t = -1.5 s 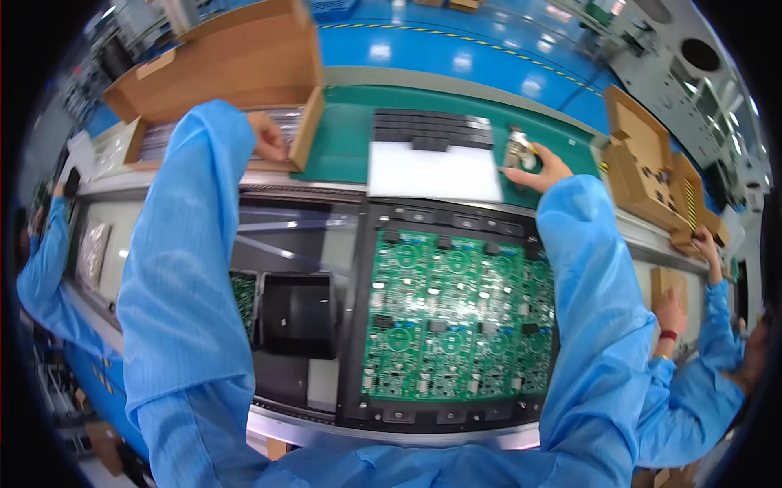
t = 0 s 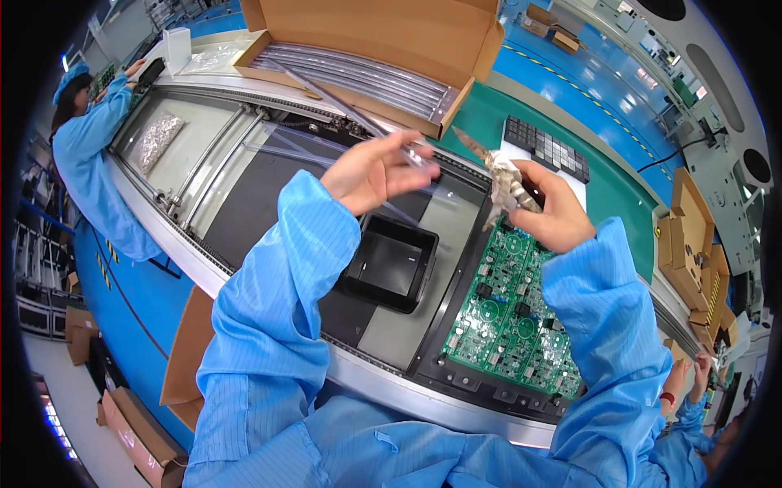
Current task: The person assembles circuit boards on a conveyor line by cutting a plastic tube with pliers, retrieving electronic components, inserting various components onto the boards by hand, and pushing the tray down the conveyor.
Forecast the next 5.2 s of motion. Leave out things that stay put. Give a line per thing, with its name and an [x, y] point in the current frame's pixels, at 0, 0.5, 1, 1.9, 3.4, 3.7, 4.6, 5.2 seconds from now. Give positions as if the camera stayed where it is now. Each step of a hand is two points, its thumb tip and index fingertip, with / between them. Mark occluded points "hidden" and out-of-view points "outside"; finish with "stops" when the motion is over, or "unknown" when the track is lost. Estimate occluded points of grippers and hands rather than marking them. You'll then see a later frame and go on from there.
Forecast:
pliers with yellow and black handles: [503, 174] [482, 239] [473, 243] [471, 244] [467, 245] [466, 250] [446, 257] [448, 256]
clear plastic tube of chips: [348, 110] [368, 148] [363, 149] [359, 153] [355, 154] [351, 153] [296, 160] [296, 157]
left hand: [383, 126]/[400, 130] [419, 209]/[436, 224] [421, 216]/[437, 240] [422, 215]/[434, 237] [417, 214]/[427, 236] [414, 212]/[429, 238] [363, 211]/[382, 231] [366, 214]/[384, 233]
right hand: [518, 216]/[502, 172] [518, 270]/[495, 222] [505, 261]/[489, 222] [512, 262]/[489, 217] [499, 253]/[479, 221] [493, 259]/[475, 229] [467, 249]/[454, 222] [473, 244]/[463, 217]

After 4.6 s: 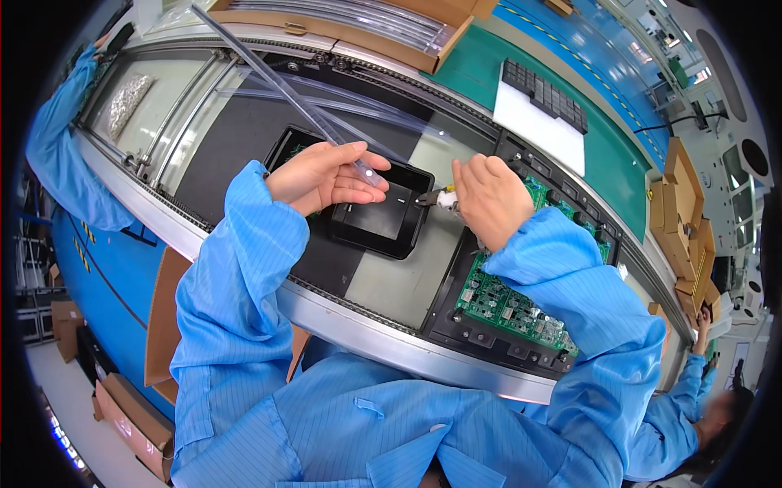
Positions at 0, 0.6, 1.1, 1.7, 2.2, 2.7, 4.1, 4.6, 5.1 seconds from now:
pliers with yellow and black handles: [450, 198] [452, 197] [469, 196] [617, 165] [619, 172] stops
clear plastic tube of chips: [286, 90] [287, 88] [293, 85] [267, 109] [396, 193] [428, 193] [336, 215] stops
small black chip: hidden hidden hidden hidden hidden [555, 279] [543, 214] stops
left hand: [362, 144]/[381, 168] [365, 148]/[384, 171] [361, 148]/[378, 168] [424, 182]/[429, 183] [534, 305]/[534, 293] [531, 277]/[529, 273] [478, 267]/[481, 266] [478, 266]/[482, 265] [481, 259]/[486, 253]
right hand: [472, 190]/[458, 161] [477, 186]/[468, 157] [494, 186]/[485, 150] [604, 163]/[612, 168] [533, 332]/[550, 317] [554, 289]/[561, 278] [551, 220]/[552, 216] [552, 218]/[554, 215] [554, 232]/[549, 219]

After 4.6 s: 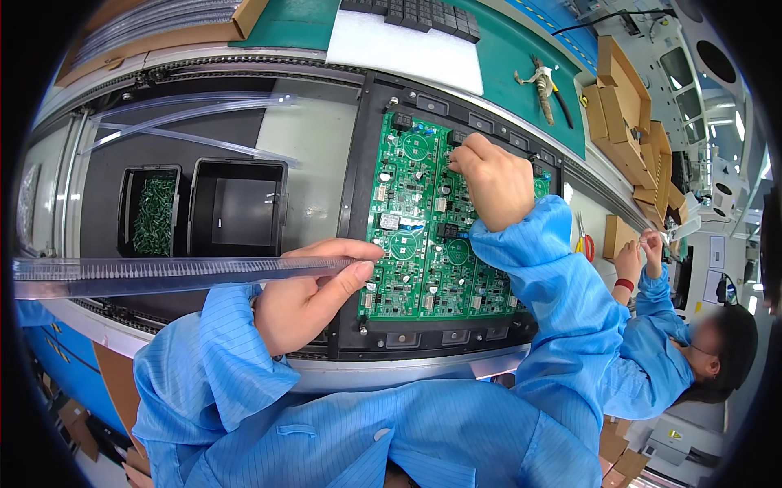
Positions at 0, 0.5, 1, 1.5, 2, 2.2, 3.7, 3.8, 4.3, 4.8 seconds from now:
clear plastic tube of chips: [171, 273] [174, 275] [172, 215] [176, 205] [172, 217] [168, 210] [176, 223] stops
small black chip: hidden hidden hidden hidden [391, 196] [431, 153] [412, 147] [411, 147] [413, 149] [416, 151]
left hand: [361, 270]/[371, 260] [360, 261]/[371, 245] [345, 234]/[369, 220] [336, 226]/[362, 216] [316, 209]/[346, 202] [331, 220]/[350, 213] [345, 242]/[356, 227] [345, 242]/[356, 227] [343, 242]/[357, 227] [348, 247]/[360, 234]
right hand: [462, 163]/[463, 158] [468, 179]/[457, 165] [389, 256]/[380, 237] [386, 248]/[374, 237] [407, 204]/[400, 187] [444, 162]/[442, 146] [424, 152]/[423, 147] [425, 150]/[424, 145] [426, 148]/[426, 145] [431, 159]/[429, 150]

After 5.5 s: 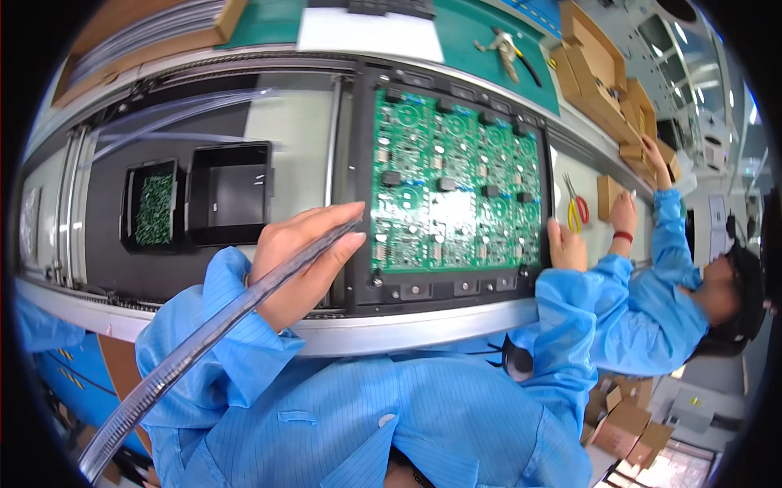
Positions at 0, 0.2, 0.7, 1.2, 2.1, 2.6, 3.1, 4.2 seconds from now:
clear plastic tube of chips: [220, 323] [242, 303] [430, 208] [413, 210] [388, 271] hidden hidden [338, 221]
small black chip: hidden hidden hidden [523, 242] [508, 216] [508, 216] [509, 218] hidden
left hand: [350, 239]/[357, 212] [420, 278]/[425, 255] [528, 246]/[516, 236] [520, 237]/[509, 230] [513, 246]/[502, 231] unknown
right hand: [552, 221]/[558, 233] [545, 218]/[548, 236] [526, 264]/[535, 240] [525, 249]/[530, 237] [516, 220]/[517, 214] [516, 218]/[517, 212] [522, 223]/[515, 214] [499, 215]/[498, 205]

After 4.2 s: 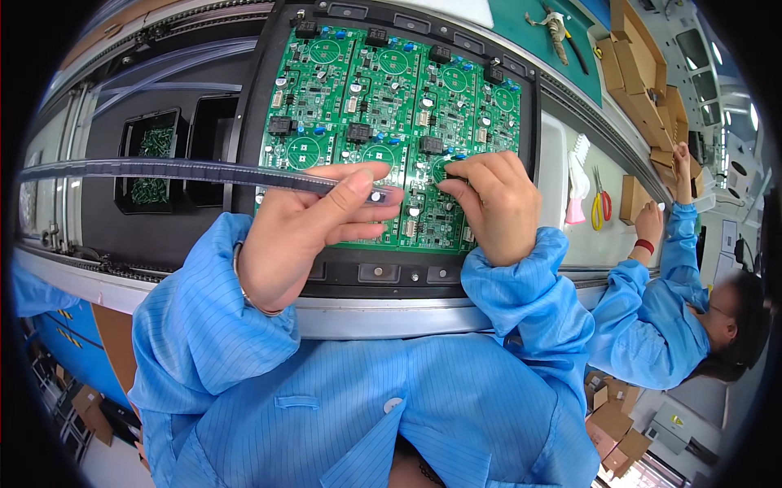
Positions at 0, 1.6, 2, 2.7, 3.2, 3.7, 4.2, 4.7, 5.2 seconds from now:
clear plastic tube of chips: [195, 170] hidden hidden hidden [191, 166] [170, 167] [149, 168] hidden hidden
small black chip: [444, 177] [429, 176] [426, 177] [424, 174] hidden hidden hidden hidden hidden
small black chip: hidden hidden hidden hidden hidden [400, 165] [371, 168] stops
right hand: [458, 181]/[456, 168] [444, 180]/[441, 173] [443, 181]/[440, 172] [446, 194]/[434, 178] [379, 219]/[370, 194] [412, 171]/[411, 154] [390, 174]/[386, 165] [387, 168]/[381, 162] [385, 167]/[376, 159]

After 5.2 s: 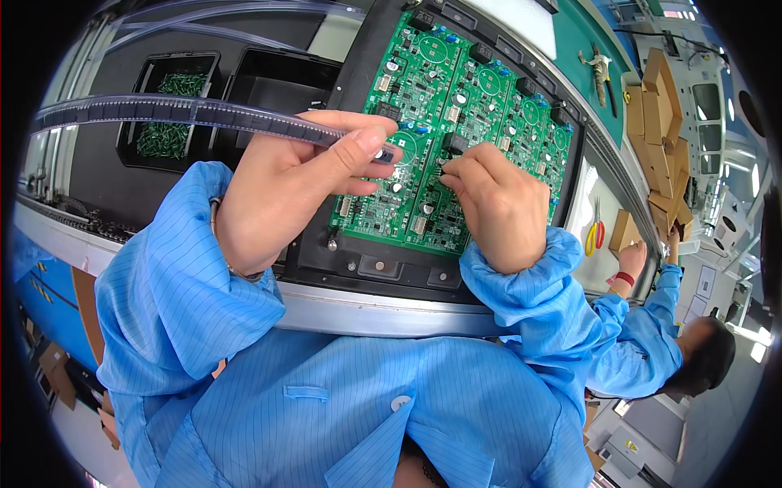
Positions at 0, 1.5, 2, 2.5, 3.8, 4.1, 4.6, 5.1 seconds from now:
black tray with green circuit boards: [477, 149] [477, 149] [477, 149] [477, 149] [477, 149] [477, 149] [445, 147] [453, 152]
clear plastic tube of chips: hidden [191, 83] [178, 86] hidden outside hidden hidden hidden
small black chip: hidden [408, 154] [408, 147] [380, 147] hidden hidden hidden hidden
right hand: [460, 178]/[456, 169] [426, 161]/[425, 141] [427, 158]/[425, 148] [397, 158]/[397, 148] [406, 182]/[384, 150] [478, 228]/[470, 195] [551, 234]/[553, 247] [547, 242]/[559, 232]

